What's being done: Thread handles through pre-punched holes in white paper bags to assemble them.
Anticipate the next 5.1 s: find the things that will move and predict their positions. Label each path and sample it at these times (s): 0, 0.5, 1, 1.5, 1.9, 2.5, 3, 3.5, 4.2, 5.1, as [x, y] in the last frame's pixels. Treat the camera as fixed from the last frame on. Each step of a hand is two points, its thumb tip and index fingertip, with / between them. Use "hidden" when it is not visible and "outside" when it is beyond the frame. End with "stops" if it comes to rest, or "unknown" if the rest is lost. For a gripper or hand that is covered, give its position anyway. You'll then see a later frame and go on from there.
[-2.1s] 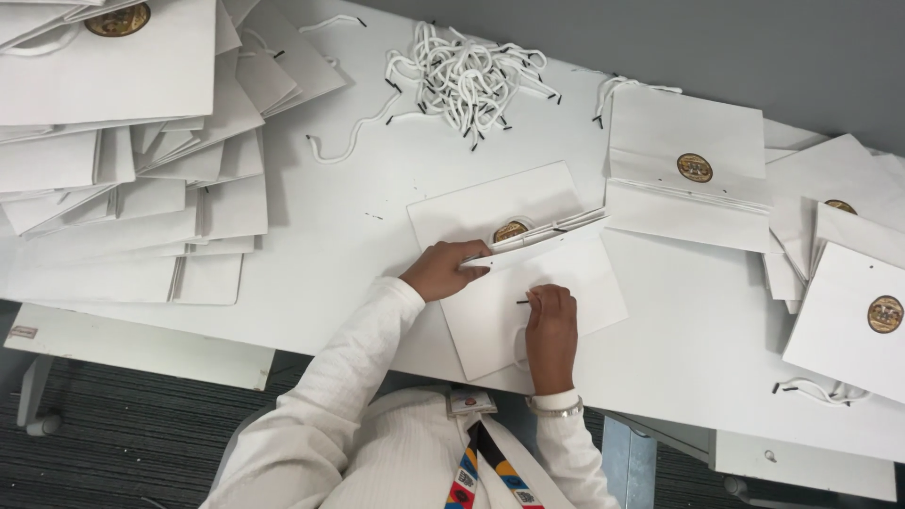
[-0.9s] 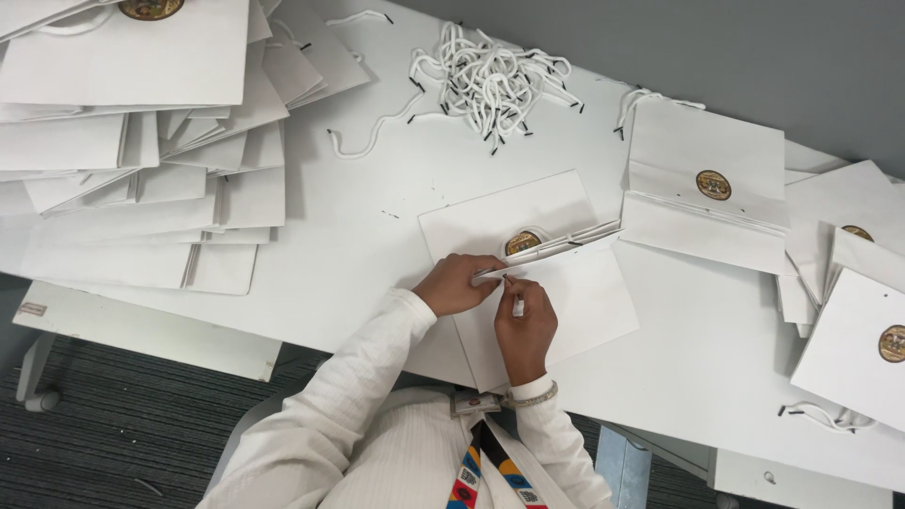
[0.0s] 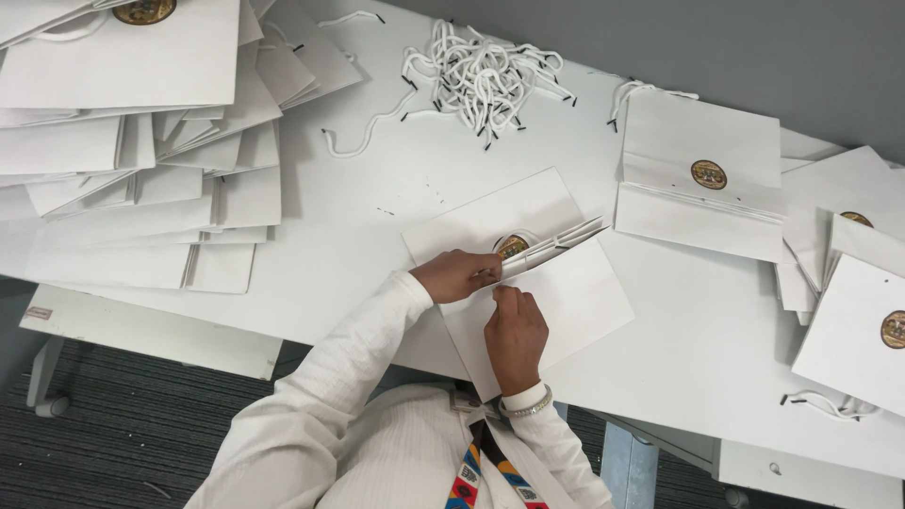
white cord handle with black tips: [501, 288] [503, 307] [503, 316] [524, 289] [526, 288] [539, 270] [537, 265] [545, 270] [539, 280] [552, 276]
left hand: [495, 281]/[493, 284] [498, 284]/[495, 274] [498, 286]/[522, 254] [500, 277]/[503, 267] [498, 272]/[504, 262] [496, 274]/[504, 263] [501, 282]/[507, 273] [499, 284]/[507, 273] [501, 289]/[506, 282] [498, 301]/[498, 295]
right hand: [503, 299]/[497, 293] [493, 313]/[505, 298] [526, 314]/[533, 295] [553, 284]/[562, 263] [559, 280]/[559, 278] [561, 245]/[568, 241] [559, 248]/[575, 231] [566, 250]/[573, 235] [569, 266]/[566, 256] [571, 276]/[576, 268]

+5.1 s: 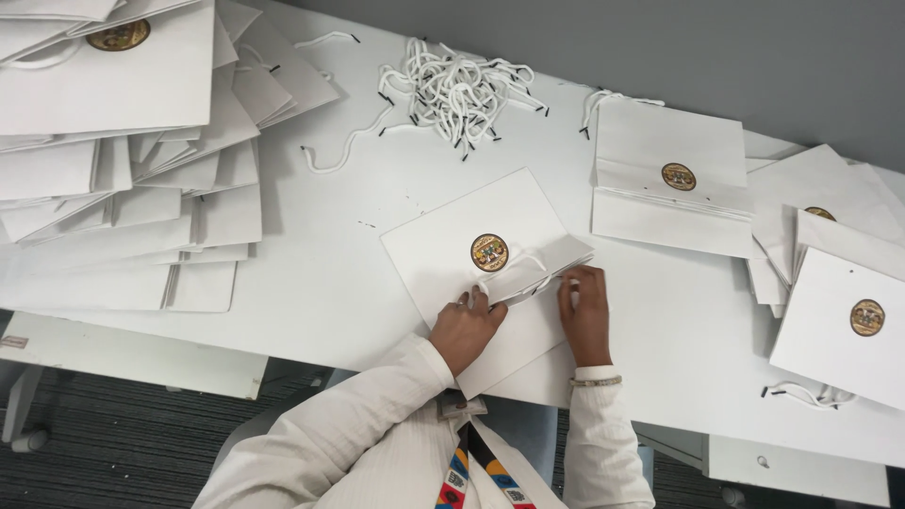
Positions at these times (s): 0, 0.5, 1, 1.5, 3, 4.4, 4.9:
white paper bag with gold emblem: [498, 283] [473, 279] [283, 176] [7, 25] [73, 108] stops
white paper bag with gold emblem: [672, 178] [672, 178] [672, 178] [672, 178] [508, 306] [518, 316] [512, 313]
white cord handle with black tips: [537, 287] [515, 266] hidden hidden hidden hidden hidden
white cord handle with black tips: hidden hidden hidden hidden [491, 180] [523, 322] [517, 311]
left hand: [486, 314]/[486, 308] [428, 295]/[460, 260] unknown
right hand: [556, 286]/[560, 278] [587, 317]/[594, 305] [606, 329]/[610, 316] [640, 271]/[652, 248] [534, 354]/[535, 341] [559, 297]/[565, 295] [542, 302]/[544, 298]

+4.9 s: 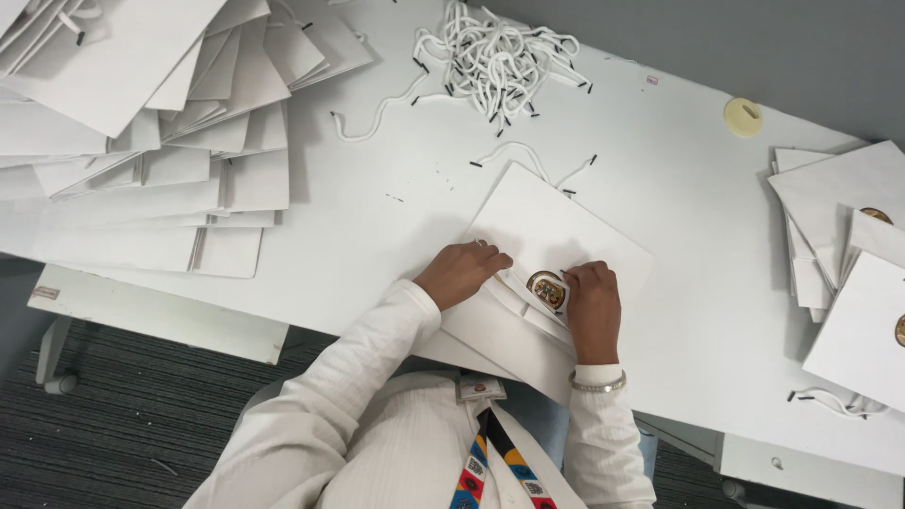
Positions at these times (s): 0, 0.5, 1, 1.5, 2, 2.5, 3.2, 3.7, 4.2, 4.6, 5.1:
white cord handle with black tips: [542, 283] [524, 279] [529, 273] [524, 273] [503, 277] [503, 278] [510, 283] [507, 284] [574, 308] [569, 304] [559, 296]
left hand: [488, 267]/[502, 262] [485, 268]/[503, 263] [482, 267]/[502, 261] [483, 269]/[502, 260] [480, 270]/[501, 262] [479, 274]/[500, 267] [488, 297]/[499, 269] [489, 299]/[495, 278] [527, 340]/[549, 321] [535, 322]/[538, 310] [528, 301]/[536, 298]
right hand: [568, 275]/[571, 272] [523, 275]/[516, 269] [518, 270]/[515, 268] [513, 266]/[514, 269] [503, 291]/[503, 271] [495, 312]/[496, 301] [532, 293]/[533, 278] [535, 291]/[538, 286] [610, 339]/[616, 336] [601, 321]/[606, 311] [578, 311]/[579, 303]

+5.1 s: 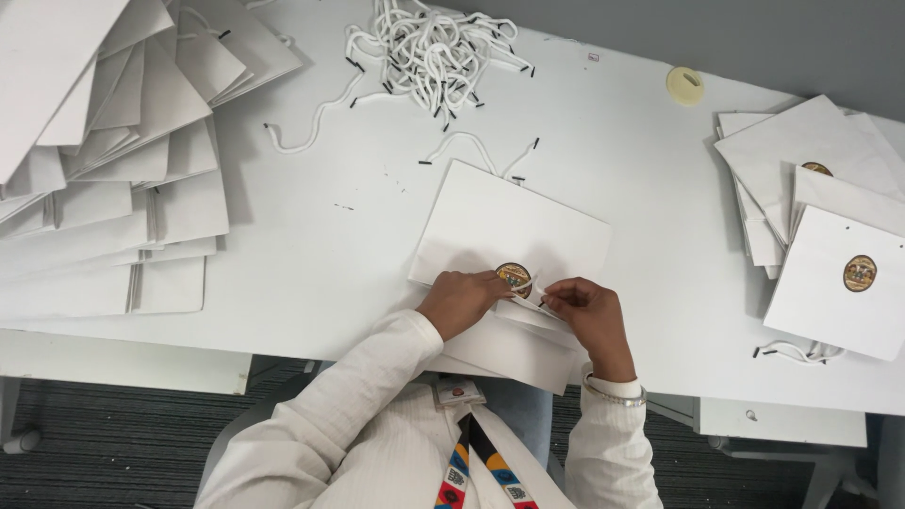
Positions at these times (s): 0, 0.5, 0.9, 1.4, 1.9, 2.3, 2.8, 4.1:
white paper bag with gold emblem: [506, 277] [505, 271] [503, 272] [487, 255] [488, 260] [488, 260] [493, 258] [497, 257]
white cord handle with black tips: [527, 286] [525, 281] [525, 278] [522, 263] [498, 264] [498, 264] [513, 264] [517, 255]
white cord handle with black tips: [465, 136] [465, 136] [465, 136] [465, 136] [465, 136] [437, 121] [536, 314] [524, 311]
left hand: [497, 295]/[504, 291] [494, 290]/[503, 283] [492, 288]/[500, 279] [498, 285]/[500, 268] [425, 148]/[414, 135] [445, 84]/[436, 83] [507, 343]/[511, 330] [465, 292]/[481, 260]
right hand: [547, 299]/[548, 291] [545, 294]/[544, 287] [536, 309]/[540, 289] [568, 309]/[595, 290] [601, 313]/[607, 305] [595, 324]/[604, 310] [531, 314]/[528, 294] [483, 300]/[483, 292]

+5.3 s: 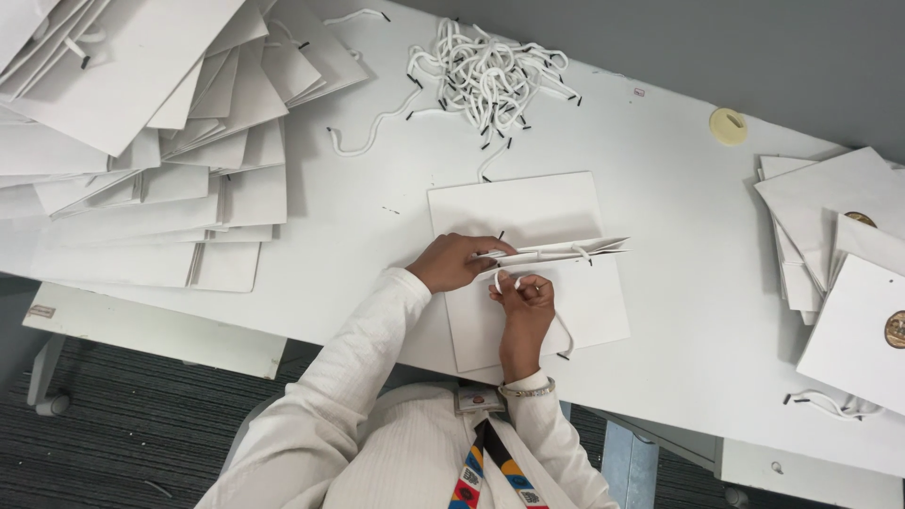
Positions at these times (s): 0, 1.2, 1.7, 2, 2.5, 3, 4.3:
white cord handle with black tips: [544, 304] [541, 308] [544, 304] [556, 290] [545, 281] stops
left hand: [494, 266]/[512, 254] [494, 282]/[501, 279] [488, 269]/[492, 268] [486, 275]/[504, 274] [488, 272]/[498, 263] [485, 269]/[496, 262] [485, 276]/[510, 262]
right hand: [505, 277]/[521, 284] [514, 287]/[525, 284] [553, 331]/[569, 325] [577, 312]/[580, 311] [574, 285]/[580, 277] [573, 272]/[578, 265] [572, 267]/[584, 267]

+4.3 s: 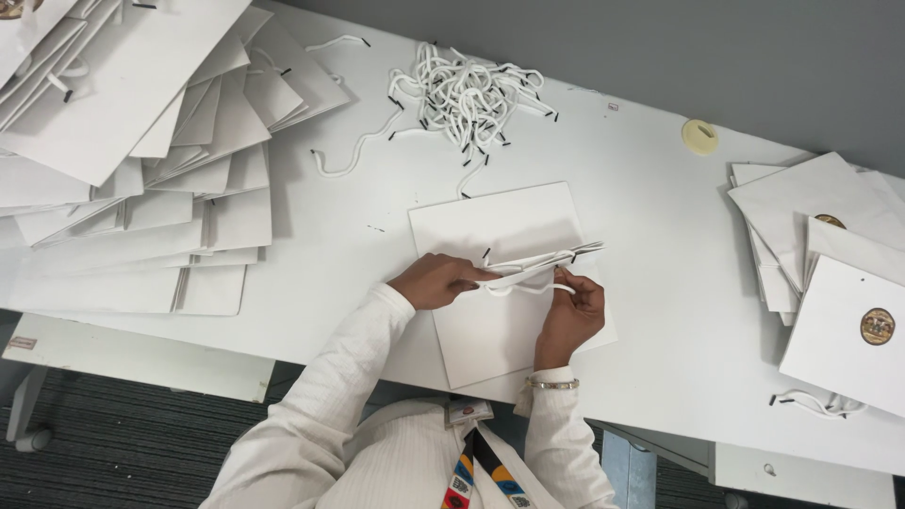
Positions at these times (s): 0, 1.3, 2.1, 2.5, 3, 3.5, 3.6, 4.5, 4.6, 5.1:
white paper bag with gold emblem: [511, 280] [502, 286] [506, 290] [519, 268] outside outside stops
white paper bag with gold emblem: [854, 317] [854, 317] [854, 317] [854, 317] [854, 317] [854, 317] [854, 317] [637, 302] [608, 302] [539, 294]
white cord handle with black tips: [527, 260] [527, 262] [524, 267] [538, 255] outside hidden hidden hidden hidden hidden
white cord handle with black tips: [534, 288] [565, 282] [561, 293] hidden hidden hidden hidden hidden hidden hidden
white cord handle with black tips: [467, 177] [467, 177] [467, 177] [467, 177] [467, 177] [467, 177] [467, 177] [467, 177] [424, 256] [384, 219]
left hand: [474, 288]/[498, 275] [514, 329]/[535, 264] [421, 277]/[399, 266] [423, 278]/[399, 246] [35, 35]/[26, 2] [144, 144]/[105, 111] [259, 201]/[252, 174] [418, 234]/[400, 226] [416, 233]/[402, 230] [429, 234]/[423, 232]
right hand: [559, 278]/[570, 277] [555, 269]/[559, 266] [518, 332]/[526, 319] [518, 336]/[537, 318] [543, 321]/[583, 296] [748, 333]/[782, 330] [758, 323]/[822, 328] [613, 356]/[612, 354] [575, 360]/[576, 357] [488, 356]/[495, 338]

